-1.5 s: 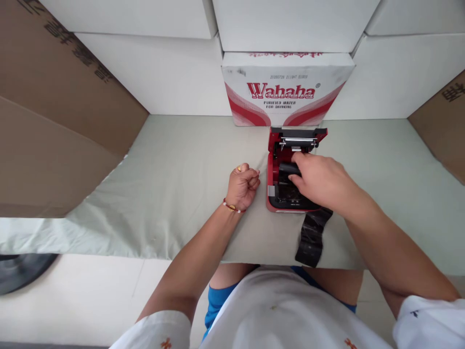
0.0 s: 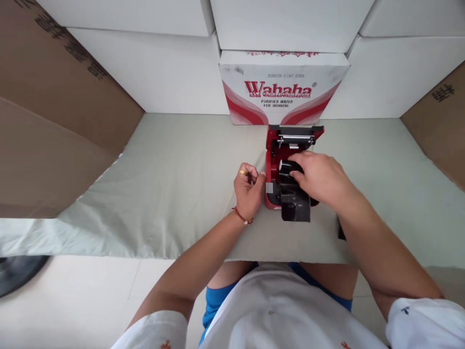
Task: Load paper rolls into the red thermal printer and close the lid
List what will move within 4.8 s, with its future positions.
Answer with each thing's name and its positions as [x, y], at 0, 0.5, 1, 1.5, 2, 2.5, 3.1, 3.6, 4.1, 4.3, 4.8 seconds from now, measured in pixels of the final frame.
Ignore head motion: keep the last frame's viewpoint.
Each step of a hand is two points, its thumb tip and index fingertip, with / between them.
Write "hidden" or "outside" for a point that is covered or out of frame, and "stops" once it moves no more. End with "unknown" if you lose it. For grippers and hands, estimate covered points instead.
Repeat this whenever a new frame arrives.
black paper roll: [291, 177] [285, 172] [286, 174] [291, 193] stops
left hand: [266, 171]/[256, 179] [291, 204]/[294, 198] [289, 206]/[296, 202] [277, 193]/[283, 174] [267, 188]/[275, 183] [278, 297]/[269, 236] [262, 275]/[264, 236] [246, 208]/[245, 198] [269, 182]/[259, 160] [272, 183]/[258, 150] [272, 185]/[258, 151]
right hand: [295, 170]/[287, 163] [287, 170]/[280, 164] [311, 134]/[299, 131] [314, 180]/[295, 176] [314, 183]/[300, 178] [266, 285]/[264, 269] [245, 285]/[250, 272] [306, 221]/[301, 224] [300, 203]/[292, 203] [301, 203]/[293, 202] [313, 200]/[304, 202]

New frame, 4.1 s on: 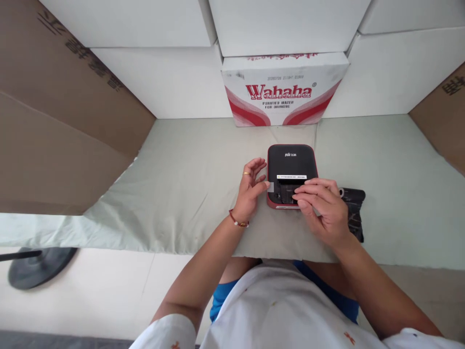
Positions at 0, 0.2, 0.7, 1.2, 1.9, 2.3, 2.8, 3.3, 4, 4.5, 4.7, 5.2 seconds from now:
black paper roll: [354, 203] [354, 203] [354, 203] [354, 203] [354, 203] [354, 203] [354, 203] [351, 203] [349, 203] [331, 182] [293, 170] [288, 170]
black paper roll: [288, 194] [288, 194] [288, 194] [285, 175] [287, 173] [288, 171] [290, 170] [345, 175] [320, 225] stops
left hand: [269, 182]/[260, 161] [272, 182]/[260, 151] [273, 184]/[259, 152] [269, 185]/[267, 159] [268, 181]/[269, 161] [268, 179]/[268, 162] [288, 218]/[281, 168] [288, 214]/[279, 177] [288, 214]/[279, 179] [294, 214]/[290, 192] [295, 221]/[301, 209] [289, 210]/[302, 202]
right hand: [299, 201]/[291, 201] [301, 201]/[292, 200] [312, 198]/[303, 200] [284, 167]/[286, 169] [296, 168]/[293, 164] [295, 165]/[288, 158] [297, 169]/[289, 158] [346, 163]/[338, 159] [351, 198]/[344, 190] [334, 185]/[328, 174] [298, 169]/[292, 160] [298, 168]/[293, 165]

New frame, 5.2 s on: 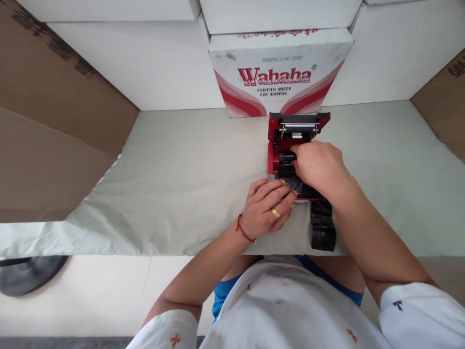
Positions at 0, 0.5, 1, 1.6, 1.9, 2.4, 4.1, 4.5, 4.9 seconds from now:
black paper roll: [288, 163] [290, 166] [295, 181] [294, 184] [294, 184] [294, 184] hidden [366, 172] [366, 172]
black paper roll: [323, 224] [323, 224] [323, 224] [323, 224] [323, 224] [323, 224] [323, 224] [323, 224] [349, 199]
left hand: [291, 205]/[305, 197] [294, 202]/[308, 188] [301, 200]/[310, 195] [273, 183]/[284, 168] [274, 182]/[285, 172] [272, 175]/[257, 144] [226, 152]/[256, 143] [229, 151]/[250, 154] [258, 160]/[239, 179]
right hand: [298, 160]/[292, 157] [344, 107]/[336, 103] [327, 163]/[307, 156] [324, 172]/[303, 168] [321, 176]/[304, 170] [311, 199]/[296, 193] unknown

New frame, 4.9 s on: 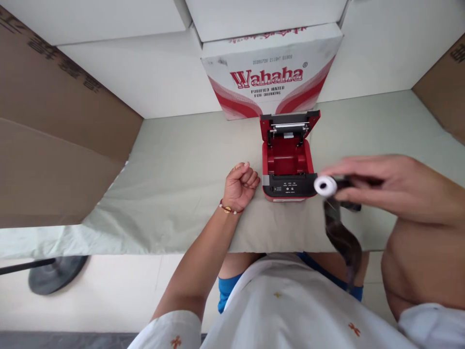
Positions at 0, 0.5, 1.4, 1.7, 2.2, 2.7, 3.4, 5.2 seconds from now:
black paper roll: [338, 194] [284, 159] [283, 165] [284, 167] [287, 183] [287, 183] [282, 162] [316, 221]
left hand: [253, 159]/[236, 179] [256, 171]/[252, 182] [286, 200]/[291, 192] [284, 199]/[290, 193] [258, 186]/[263, 159] [267, 176]/[246, 144] [266, 177]/[261, 150] [263, 174]/[259, 154]
right hand: [328, 193]/[312, 182] [287, 153]/[283, 151] [324, 111]/[316, 104] [312, 128]/[299, 123] [317, 172]/[298, 168] [304, 199]/[290, 187] [289, 156]/[286, 161] unknown

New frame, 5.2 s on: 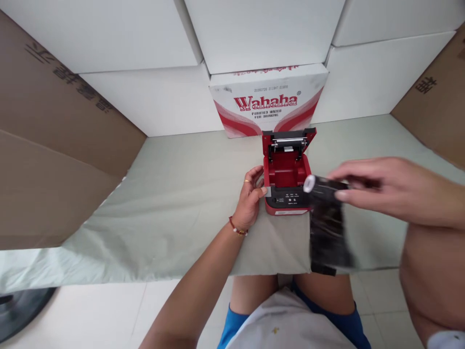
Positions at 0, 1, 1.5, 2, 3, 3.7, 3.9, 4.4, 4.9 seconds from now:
black paper roll: hidden [286, 178] [292, 196] [290, 189] [290, 189] [284, 178] [284, 173] [360, 214] [367, 205]
black paper roll: [322, 266] [322, 266] [322, 266] [322, 266] [322, 266] [322, 266] [322, 266] [322, 266] [346, 214]
left hand: [265, 188]/[260, 168] [287, 211]/[296, 195] [282, 210]/[294, 200] [280, 208]/[273, 177] [270, 191]/[255, 159] [270, 190]/[264, 168] stops

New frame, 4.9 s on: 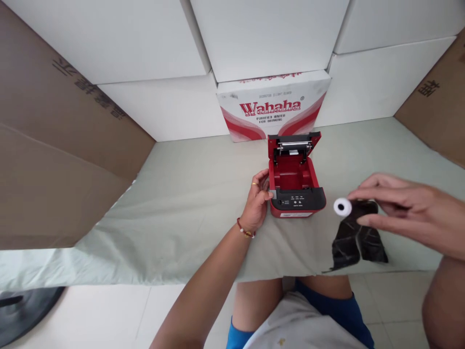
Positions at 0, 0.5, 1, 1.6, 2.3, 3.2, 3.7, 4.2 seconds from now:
black paper roll: [350, 215] [289, 177] [286, 176] [295, 195] [292, 199] [292, 199] [284, 179] [350, 207]
left hand: [272, 192]/[267, 172] [272, 192]/[267, 173] [288, 217]/[293, 198] [288, 215]/[290, 199] [266, 192]/[266, 177] [271, 191]/[264, 169] stops
right hand: [340, 206]/[335, 189] [293, 173]/[287, 166] [288, 177]/[285, 174] [317, 170]/[304, 164] [317, 191]/[304, 185] [302, 175]/[299, 186] [283, 175]/[285, 175] [348, 197]/[349, 195]

